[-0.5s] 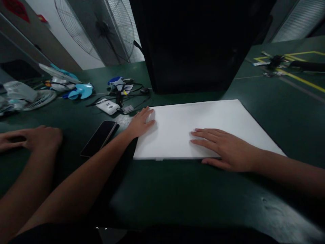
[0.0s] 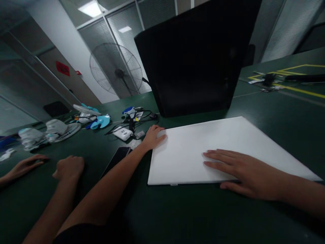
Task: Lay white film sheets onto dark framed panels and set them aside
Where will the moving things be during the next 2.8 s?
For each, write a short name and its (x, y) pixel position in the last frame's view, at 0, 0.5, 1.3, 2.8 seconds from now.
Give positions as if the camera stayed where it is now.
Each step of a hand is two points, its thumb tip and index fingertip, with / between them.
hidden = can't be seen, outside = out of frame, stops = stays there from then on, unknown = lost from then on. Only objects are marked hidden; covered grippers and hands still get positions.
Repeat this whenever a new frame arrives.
dark framed panel: (208, 184) (208, 184) (208, 184) (220, 168)
left hand: (166, 135)/(165, 128) (164, 135)/(164, 130) (161, 135)/(164, 130) (212, 200)/(214, 166)
right hand: (224, 184)/(206, 163) (225, 188)/(205, 167) (233, 187)/(211, 166) (263, 187)/(238, 173)

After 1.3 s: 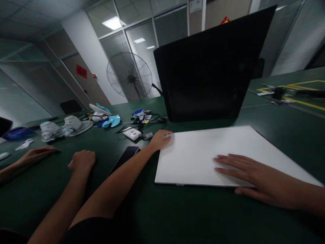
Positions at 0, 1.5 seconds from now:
white film sheet: (218, 155) (225, 147)
dark framed panel: (216, 187) (227, 173)
left hand: (170, 137)/(172, 133) (220, 198)/(223, 166)
right hand: (240, 192)/(219, 169) (269, 189)/(245, 174)

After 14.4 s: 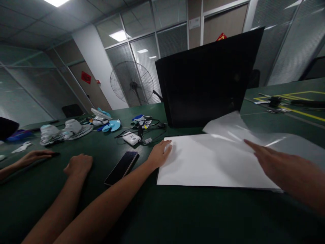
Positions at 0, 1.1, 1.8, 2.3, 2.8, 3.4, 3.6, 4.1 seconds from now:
dark framed panel: (218, 188) (218, 188) (218, 188) (218, 188) hidden hidden hidden (223, 181)
white film sheet: (211, 163) (211, 163) (211, 163) (211, 163) (211, 163) (211, 163) (211, 163) (223, 156)
glossy translucent film sheet: (264, 144) (224, 161) (221, 161) (221, 160) (222, 161) (222, 160) (222, 160) (224, 154)
left hand: (171, 147)/(172, 143) (168, 153)/(172, 145) (171, 151)/(173, 145) (170, 151)/(173, 144) (169, 150)/(172, 143) (169, 148)/(171, 144) (167, 147)/(171, 144) (164, 149)/(171, 143)
right hand: (261, 163)/(248, 145) (270, 145)/(266, 138) (263, 139)/(265, 139) (261, 141)/(254, 136) (235, 203)/(212, 167) (228, 191)/(215, 180) (233, 193)/(218, 185) (247, 194)/(231, 188)

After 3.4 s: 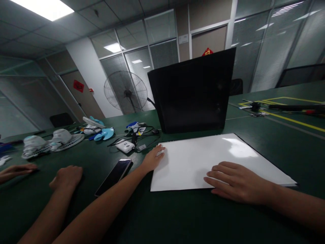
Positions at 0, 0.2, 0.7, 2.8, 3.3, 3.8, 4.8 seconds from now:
dark framed panel: hidden hidden hidden hidden hidden (232, 181) (210, 191)
glossy translucent film sheet: hidden hidden hidden hidden hidden (285, 146) (297, 140)
left hand: (163, 153)/(165, 149) (161, 152)/(164, 149) (158, 155)/(164, 149) (164, 155)/(163, 146) (164, 155)/(163, 146) (155, 143)/(161, 144) (163, 153)/(165, 149)
right hand: (217, 190)/(205, 180) (220, 191)/(207, 185) (232, 190)/(218, 186) unknown

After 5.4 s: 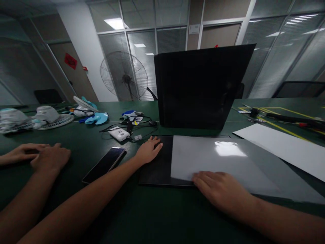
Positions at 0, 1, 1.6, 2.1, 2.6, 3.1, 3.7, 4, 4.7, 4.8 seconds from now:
glossy translucent film sheet: (236, 165) (203, 162) (203, 162) (203, 162) (203, 162) (203, 162) hidden hidden hidden hidden
white film sheet: (289, 148) hidden (286, 156) (201, 172) (202, 170) (200, 154) (203, 161) (202, 163) stops
glossy translucent film sheet: hidden hidden outside outside outside outside outside outside (311, 152) (300, 154)
left hand: (162, 144)/(160, 140) (162, 147)/(159, 140) (160, 143)/(159, 138) (166, 151)/(160, 139) (162, 146)/(159, 139) (157, 149)/(159, 139) (158, 145)/(160, 143) (160, 149)/(162, 141) (163, 148)/(162, 142) (163, 147)/(162, 142)

